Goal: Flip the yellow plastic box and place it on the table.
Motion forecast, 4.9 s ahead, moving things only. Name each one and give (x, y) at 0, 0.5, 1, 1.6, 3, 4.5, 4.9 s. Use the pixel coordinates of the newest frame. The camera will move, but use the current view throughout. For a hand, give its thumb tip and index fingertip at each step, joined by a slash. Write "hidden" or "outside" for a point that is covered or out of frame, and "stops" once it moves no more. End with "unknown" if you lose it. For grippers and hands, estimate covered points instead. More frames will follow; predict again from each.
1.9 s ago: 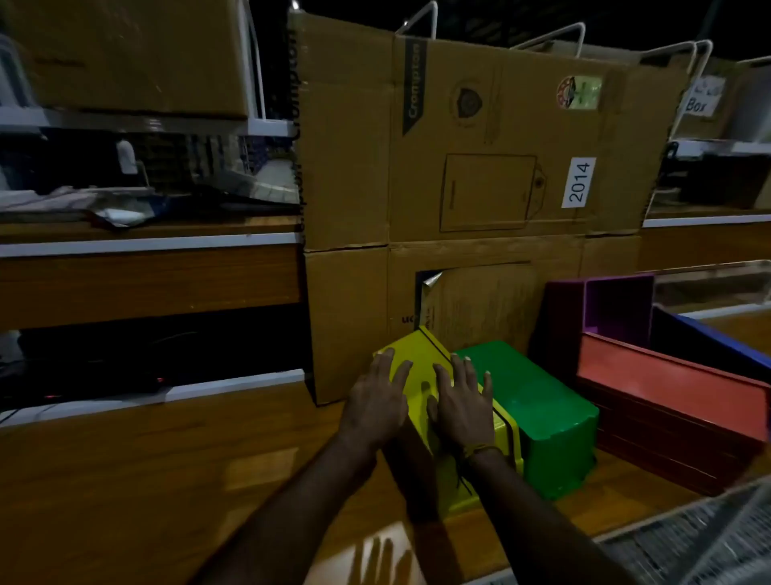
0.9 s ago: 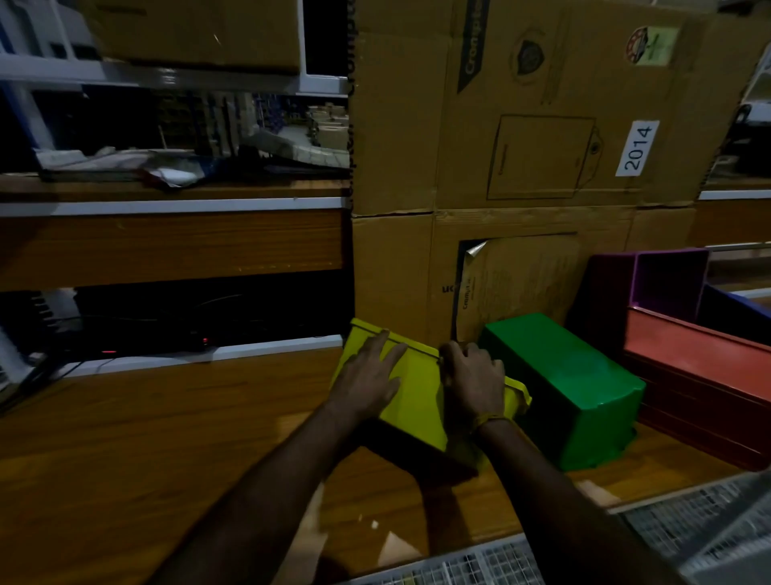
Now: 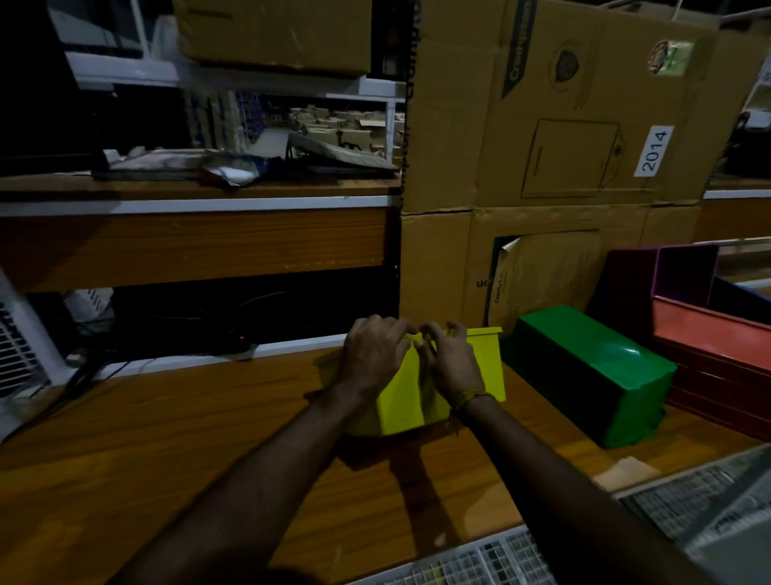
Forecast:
yellow plastic box: (416, 384) (368, 369) (387, 356) (440, 354) (434, 363) (400, 410) (390, 413)
left hand: (409, 338)/(408, 332) (349, 344)/(340, 311) (380, 335)/(354, 304) (399, 322)/(376, 301) (426, 386)/(421, 375) (353, 402)/(346, 386) (328, 379)/(321, 386)
right hand: (416, 342)/(420, 332) (415, 333)/(417, 326) (448, 314)/(444, 308) (464, 328)/(475, 300) (441, 401)/(448, 360) (439, 392)/(437, 380) (439, 373)/(444, 368)

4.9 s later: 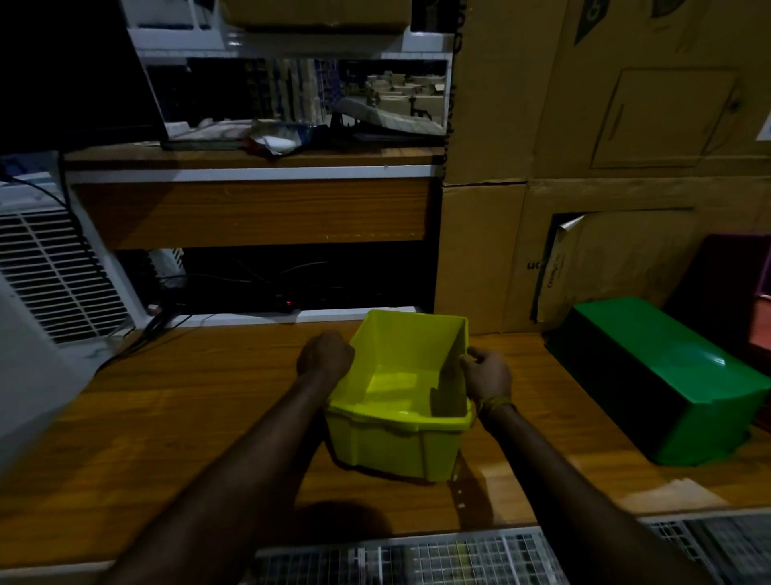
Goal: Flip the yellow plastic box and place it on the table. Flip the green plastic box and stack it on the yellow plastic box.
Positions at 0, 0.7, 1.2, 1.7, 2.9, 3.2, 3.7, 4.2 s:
yellow plastic box: (401, 392) (235, 388) (84, 401) (72, 403) (169, 398) stops
green plastic box: (660, 376) (660, 376) (660, 376) (660, 376) (660, 376) (665, 362) (655, 367) (635, 387)
left hand: (346, 350)/(340, 356) (212, 346)/(208, 356) (91, 394)/(96, 387) (79, 415)/(82, 406) (519, 367)/(522, 345) (646, 375)/(641, 346) (704, 391)/(683, 371) (642, 371)/(626, 354)
right hand: (460, 358)/(469, 353) (324, 356)/(324, 363) (198, 386)/(211, 371) (155, 414)/(167, 394) (556, 373)/(568, 351) (681, 381)/(690, 363) (719, 379)/(725, 374) (686, 382)/(701, 384)

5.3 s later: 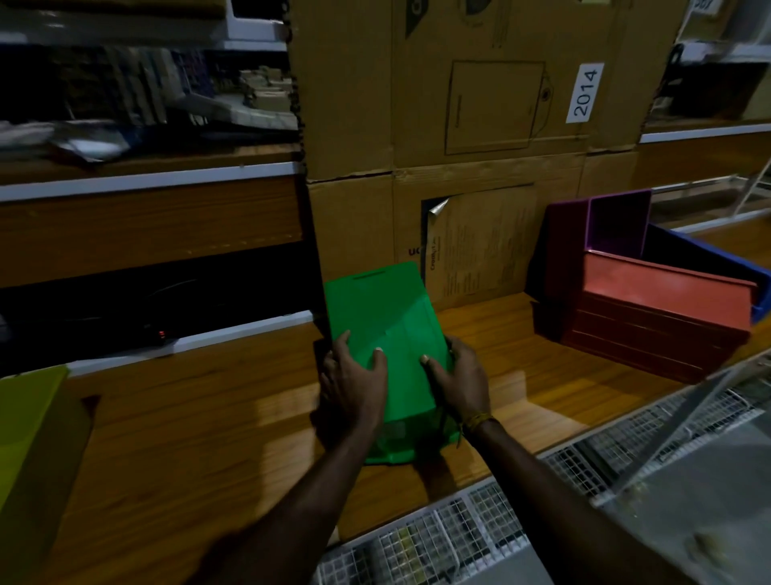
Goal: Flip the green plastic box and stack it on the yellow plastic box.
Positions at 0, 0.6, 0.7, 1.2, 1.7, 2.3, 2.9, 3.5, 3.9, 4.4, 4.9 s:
green plastic box: (389, 359) (339, 345) (339, 345) (328, 353) (321, 353) (316, 338) (282, 381) (254, 401) (251, 391) (253, 394) (255, 401)
left hand: (375, 351)/(344, 333) (317, 374)/(279, 351) (312, 375)/(282, 352) (303, 337)/(263, 306) (290, 300)/(280, 300) (296, 358)/(253, 323) (267, 361)/(230, 332) (234, 430)/(198, 409) (292, 468)/(281, 460) (191, 465)/(196, 451) (300, 444)/(300, 421)
right hand: (421, 358)/(436, 338) (399, 397)/(414, 355) (391, 394)/(409, 358) (379, 355)/(409, 321) (374, 292)/(391, 293) (372, 342)/(408, 301) (369, 349)/(370, 321) (311, 440)/(314, 419) (308, 438)/(306, 407) (322, 402)/(309, 380) (326, 410)/(316, 385)

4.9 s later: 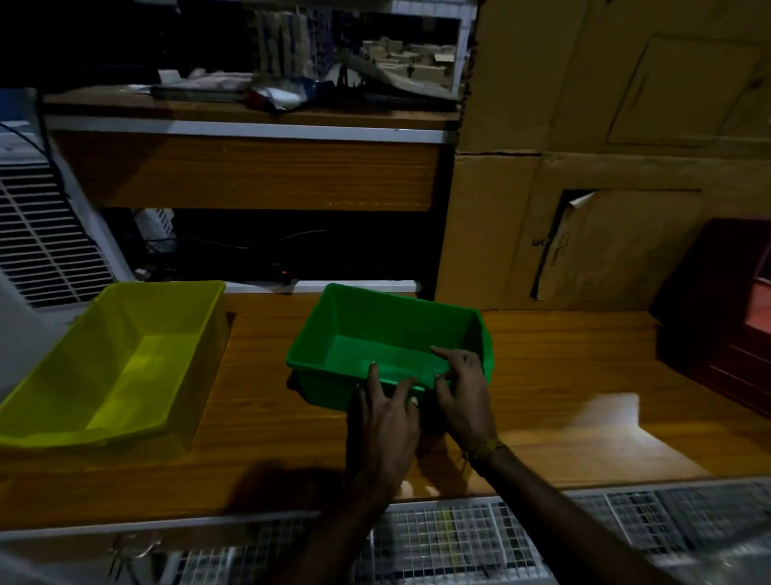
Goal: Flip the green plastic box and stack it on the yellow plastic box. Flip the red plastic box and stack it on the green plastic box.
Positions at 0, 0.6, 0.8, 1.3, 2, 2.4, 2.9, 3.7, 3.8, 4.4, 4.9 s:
green plastic box: (388, 347) (377, 362) (361, 364) (373, 356) (280, 285) (83, 253) (34, 336) (95, 358) (80, 360) (168, 351) (168, 351)
left hand: (411, 399)/(411, 377) (347, 391)/(366, 372) (315, 395)/(334, 370) (337, 376)/(335, 358) (235, 262)/(229, 261) (33, 228)/(42, 231) (7, 295)/(13, 299) (113, 349)/(108, 336) (165, 343)/(161, 325) (436, 346)/(432, 319) (697, 356)/(692, 329)
right hand: (441, 373)/(435, 348) (430, 376)/(432, 355) (420, 374)/(422, 353) (408, 359)/(409, 347) (322, 273)/(323, 270) (157, 262)/(158, 251) (85, 322)/(98, 311) (165, 369)/(174, 347) (198, 363)/(209, 337) (454, 352)/(463, 327) (726, 358)/(737, 345)

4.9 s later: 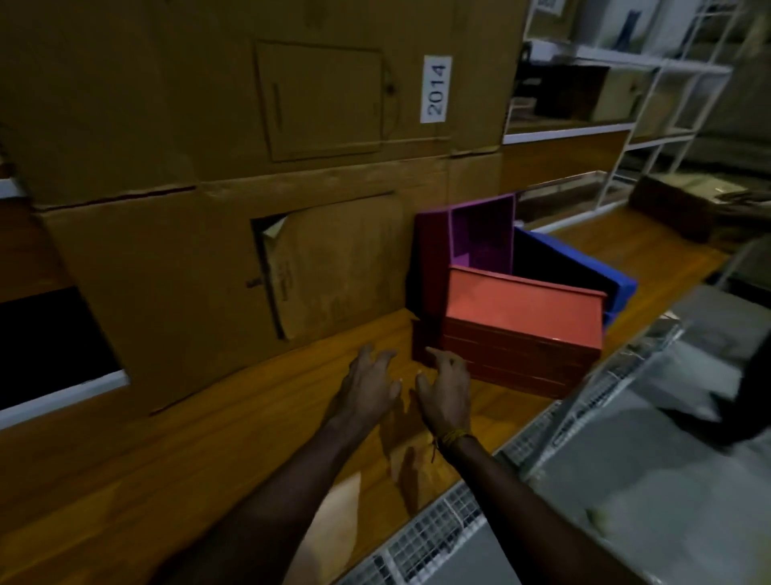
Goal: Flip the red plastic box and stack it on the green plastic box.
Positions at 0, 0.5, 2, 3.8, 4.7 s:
red plastic box: (522, 330) (512, 328) (249, 423) (208, 429) (159, 459)
left hand: (404, 374)/(398, 345) (483, 328)/(464, 304) (73, 502)/(53, 468) (207, 455)/(211, 436) outside
right hand: (427, 367)/(435, 347) (558, 333)/(572, 328) (291, 407)/(298, 387) (235, 457)/(244, 436) (193, 488)/(195, 466)

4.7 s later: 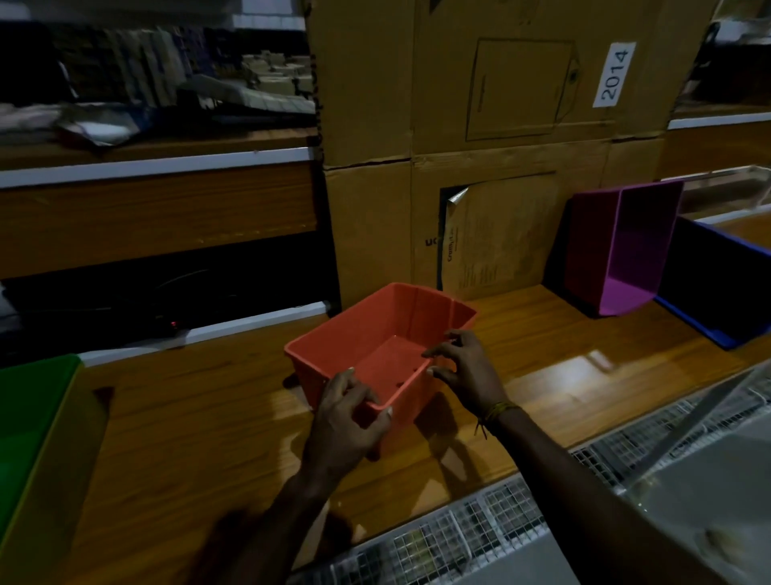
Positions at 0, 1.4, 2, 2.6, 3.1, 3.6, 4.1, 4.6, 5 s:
red plastic box: (382, 356) (398, 377) (432, 402) (400, 422) (373, 413) (315, 423) (225, 404) outside outside
left hand: (390, 408)/(374, 403) (452, 425)/(444, 409) (437, 465)/(434, 446) (363, 485)/(359, 452) (330, 440)/(322, 417) (263, 375)/(264, 390) (154, 359)/(160, 362) outside outside
right hand: (430, 370)/(428, 357) (486, 419)/(467, 397) (509, 415)/(494, 406) (453, 401)/(442, 390) (415, 390)/(411, 383) (352, 345)/(363, 347) (267, 330)/(280, 335) outside outside

